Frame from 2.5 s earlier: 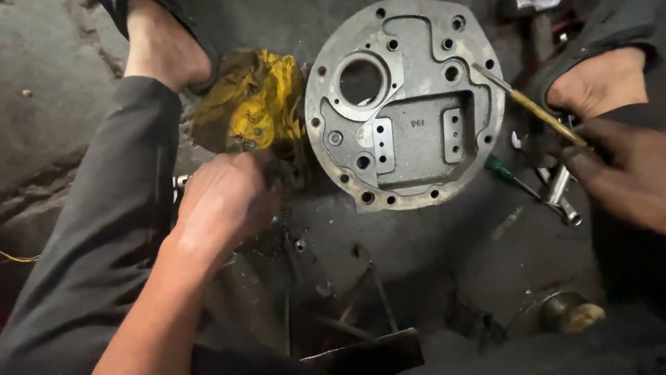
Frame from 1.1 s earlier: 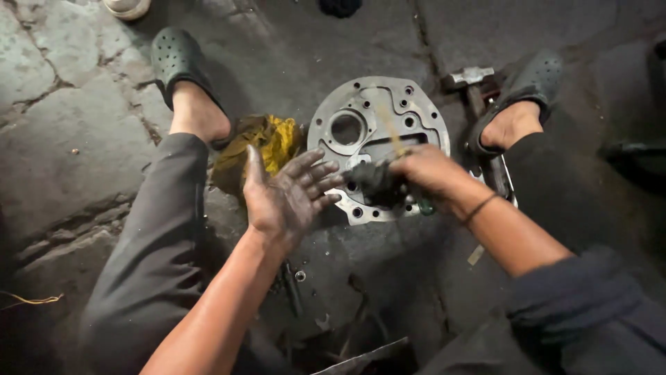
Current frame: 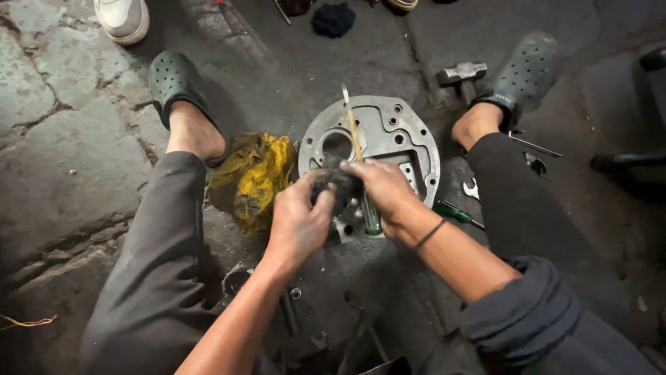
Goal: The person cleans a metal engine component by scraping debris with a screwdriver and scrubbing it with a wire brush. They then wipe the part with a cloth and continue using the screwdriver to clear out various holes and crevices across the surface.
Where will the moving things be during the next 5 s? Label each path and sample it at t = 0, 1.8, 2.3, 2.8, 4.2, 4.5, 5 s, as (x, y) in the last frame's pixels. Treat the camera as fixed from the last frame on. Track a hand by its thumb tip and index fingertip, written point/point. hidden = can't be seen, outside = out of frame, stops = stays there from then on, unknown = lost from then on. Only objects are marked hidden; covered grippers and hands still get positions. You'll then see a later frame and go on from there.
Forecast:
green-handled screwdriver with yellow shaft: (359, 158) (429, 73) (432, 82) (464, 109) (461, 96) (447, 112) (401, 138)
dark scrubbing rag: (335, 187) (391, 105) (396, 108) (431, 112) (425, 111) (416, 123) (371, 144)
right hand: (348, 161)/(342, 169) (402, 111)/(407, 97) (405, 113)/(410, 98) (437, 118)/(445, 107) (441, 114)/(441, 104) (429, 123)/(429, 117) (382, 152)/(378, 147)

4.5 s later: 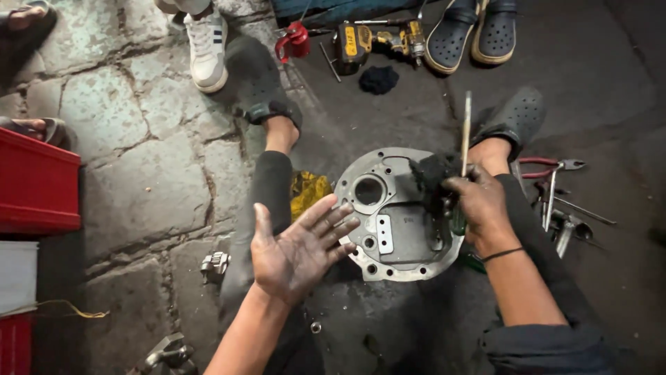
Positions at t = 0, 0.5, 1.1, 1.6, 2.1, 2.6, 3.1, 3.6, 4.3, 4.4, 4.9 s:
green-handled screwdriver with yellow shaft: (463, 172) (416, 190) (472, 166) (414, 186) (457, 170) (510, 200) (483, 188) (534, 175) (434, 202) (412, 224) (382, 244)
dark scrubbing rag: (434, 179) (389, 192) (335, 212) (410, 211) (435, 184) (472, 224) (456, 206) (514, 198) (351, 218) (359, 215) (313, 195)
left hand: (255, 202)/(338, 198) (319, 169)/(360, 170) (320, 186)/(330, 187) (375, 209)/(383, 210) (356, 206)/(341, 219) (358, 204)/(344, 215) (357, 203)/(344, 209) (359, 202)/(342, 205) (347, 204)/(358, 207) (348, 203)/(359, 205) (329, 193)/(330, 192)
right hand: (446, 181)/(446, 175) (397, 200)/(395, 195) (468, 193)/(475, 155) (418, 215)/(413, 194) (438, 198)/(447, 175) (483, 216)/(485, 208) (461, 208)/(478, 193) (519, 200)/(524, 198) (437, 229)/(436, 188) (414, 236)/(407, 217) (381, 248)/(386, 242)

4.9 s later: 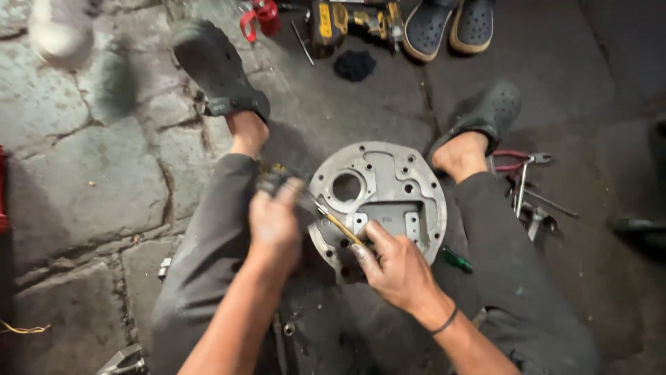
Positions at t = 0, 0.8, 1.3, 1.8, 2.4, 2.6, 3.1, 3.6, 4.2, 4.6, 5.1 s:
green-handled screwdriver with yellow shaft: (359, 244) (361, 249) (429, 191) (459, 151) (454, 158) (447, 160) (455, 159) (446, 155) (467, 156) (445, 161) (467, 157)
dark scrubbing rag: (281, 187) (261, 180) (294, 201) (292, 204) (301, 207) (302, 209) (305, 211) (306, 210) (305, 210) (317, 202) (318, 205)
left hand: (299, 185)/(300, 184) (282, 168)/(282, 174) (262, 171)/(282, 179) (274, 178)/(286, 188) (290, 185)/(283, 183) (290, 186)/(286, 184) (293, 188)/(294, 187) (293, 187)/(295, 188) (294, 188)/(298, 192) (310, 180)/(316, 183) (333, 197)/(332, 192)
right hand: (358, 248)/(363, 241) (358, 254)/(364, 251) (422, 203)/(415, 183) (456, 145)/(446, 139) (450, 155)/(446, 160) (441, 155)/(446, 151) (435, 163)/(433, 163) (430, 152)/(432, 148) (469, 141)/(466, 148) (438, 153)/(433, 162) (461, 148)/(456, 150)

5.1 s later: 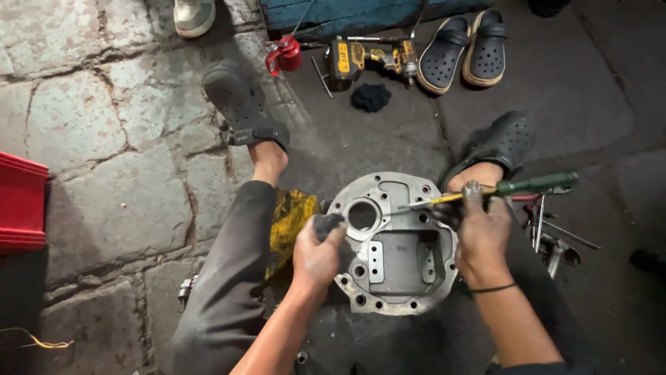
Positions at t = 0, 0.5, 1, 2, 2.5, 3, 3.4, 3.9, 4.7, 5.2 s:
green-handled screwdriver with yellow shaft: (473, 193) (420, 216) (470, 198) (449, 179) (447, 181) (466, 184) (424, 201) (380, 207) (391, 182) (435, 190)
dark scrubbing rag: (332, 234) (317, 230) (325, 236) (315, 219) (325, 228) (322, 222) (354, 231) (348, 221) (397, 206) (417, 208)
left hand: (347, 228)/(345, 223) (327, 219)/(327, 219) (328, 219)/(330, 219) (332, 209)/(331, 213) (336, 218)/(336, 222) (336, 214)/(337, 216) (370, 227)/(367, 225) (340, 209)/(349, 206) (334, 214)/(326, 221) (335, 214)/(328, 224)
right hand: (468, 184)/(464, 185) (411, 216)/(406, 203) (464, 192)/(454, 191) (439, 178)/(443, 171) (436, 181)/(435, 176) (460, 177)/(453, 179) (422, 196)/(414, 199) (387, 222)/(388, 205) (394, 190)/(393, 178) (418, 197)/(423, 185)

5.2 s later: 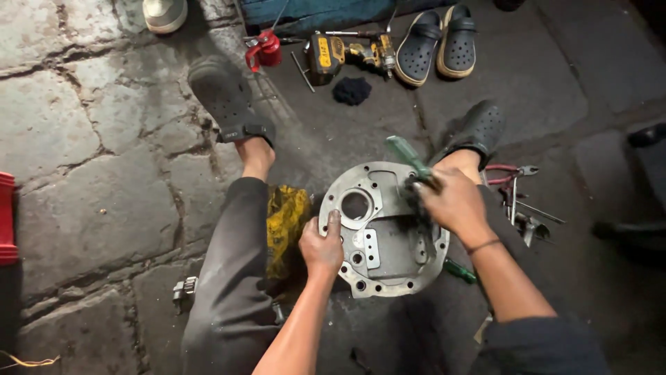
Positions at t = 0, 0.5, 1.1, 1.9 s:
green-handled screwdriver with yellow shaft: (432, 181) (407, 180) (380, 155) (432, 243)
dark scrubbing rag: (416, 200) (395, 199) (377, 173) (411, 253)
left hand: (336, 212)/(329, 223) (335, 209)/(329, 219) (342, 209)/(333, 220) (333, 205)/(307, 203)
right hand: (416, 189)/(420, 177) (398, 188)/(414, 180) (382, 173)/(382, 160) (432, 253)/(429, 241)

